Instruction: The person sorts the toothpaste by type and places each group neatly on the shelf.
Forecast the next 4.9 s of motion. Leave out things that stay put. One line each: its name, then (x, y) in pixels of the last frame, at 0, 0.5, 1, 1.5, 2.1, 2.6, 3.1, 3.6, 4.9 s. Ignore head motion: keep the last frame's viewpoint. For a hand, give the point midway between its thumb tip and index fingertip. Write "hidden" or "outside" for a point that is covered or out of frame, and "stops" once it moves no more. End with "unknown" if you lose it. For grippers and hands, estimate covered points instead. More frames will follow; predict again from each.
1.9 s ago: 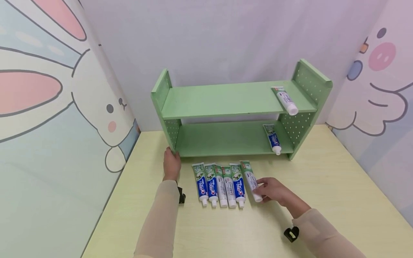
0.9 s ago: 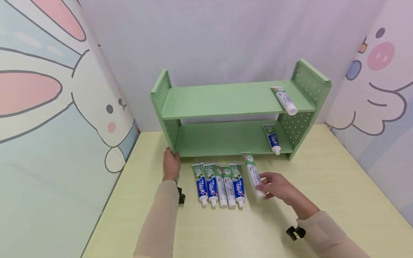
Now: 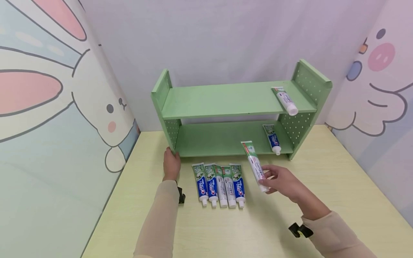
white and green toothpaste tube: (256, 166) (257, 158) (258, 152) (260, 146) (261, 139) (259, 128) (256, 120) (252, 113) (250, 99)
right hand: (261, 178) (263, 171) (265, 165) (267, 160) (268, 151) (264, 140) (261, 131) (256, 122) (254, 107)

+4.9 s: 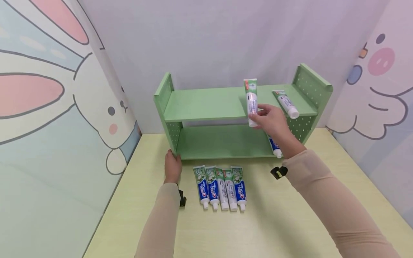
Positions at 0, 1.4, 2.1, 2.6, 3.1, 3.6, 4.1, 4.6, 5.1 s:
right hand: (255, 110) (255, 107) (254, 106) (255, 105) (257, 102) (259, 105) (260, 110) (262, 116) (262, 122)

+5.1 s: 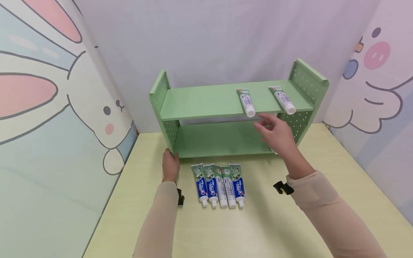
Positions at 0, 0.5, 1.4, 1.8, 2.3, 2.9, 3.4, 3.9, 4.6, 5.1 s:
right hand: (258, 119) (258, 127) (256, 144) (254, 150) (250, 157) (247, 166) (246, 172) (244, 180) (243, 188) (242, 190)

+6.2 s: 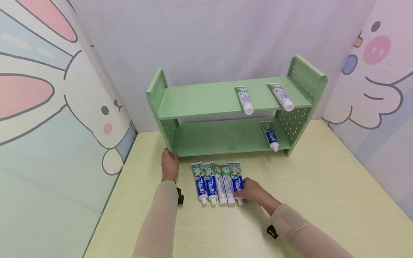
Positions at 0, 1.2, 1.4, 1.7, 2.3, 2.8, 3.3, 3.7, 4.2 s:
blue and green Crest toothpaste tube: (237, 183) (239, 182) (239, 181) (240, 180) (241, 176) (242, 173) (244, 168) (245, 161) (247, 155)
right hand: (239, 192) (244, 190) (244, 190) (245, 190) (246, 186) (247, 183) (249, 177) (250, 170) (252, 163)

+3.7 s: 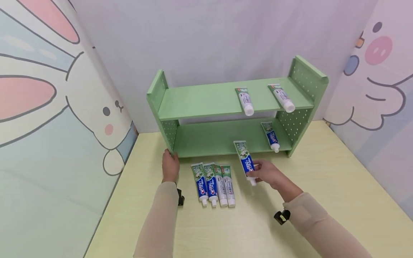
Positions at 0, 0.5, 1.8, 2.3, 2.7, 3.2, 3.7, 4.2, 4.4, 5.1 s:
blue and green Crest toothpaste tube: (246, 162) (248, 156) (248, 145) (248, 143) (247, 142) stops
right hand: (250, 172) (253, 165) (252, 151) (253, 148) (252, 147) (251, 146) stops

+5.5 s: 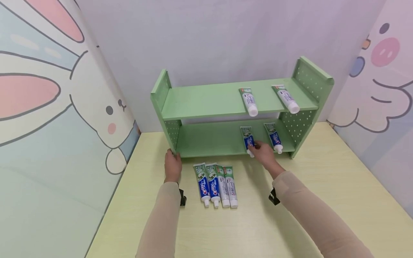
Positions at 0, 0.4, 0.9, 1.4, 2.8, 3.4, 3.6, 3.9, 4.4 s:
right hand: (254, 145) (255, 146) (256, 147) (252, 151) (237, 172) (235, 178) (234, 181) (233, 185) (233, 190)

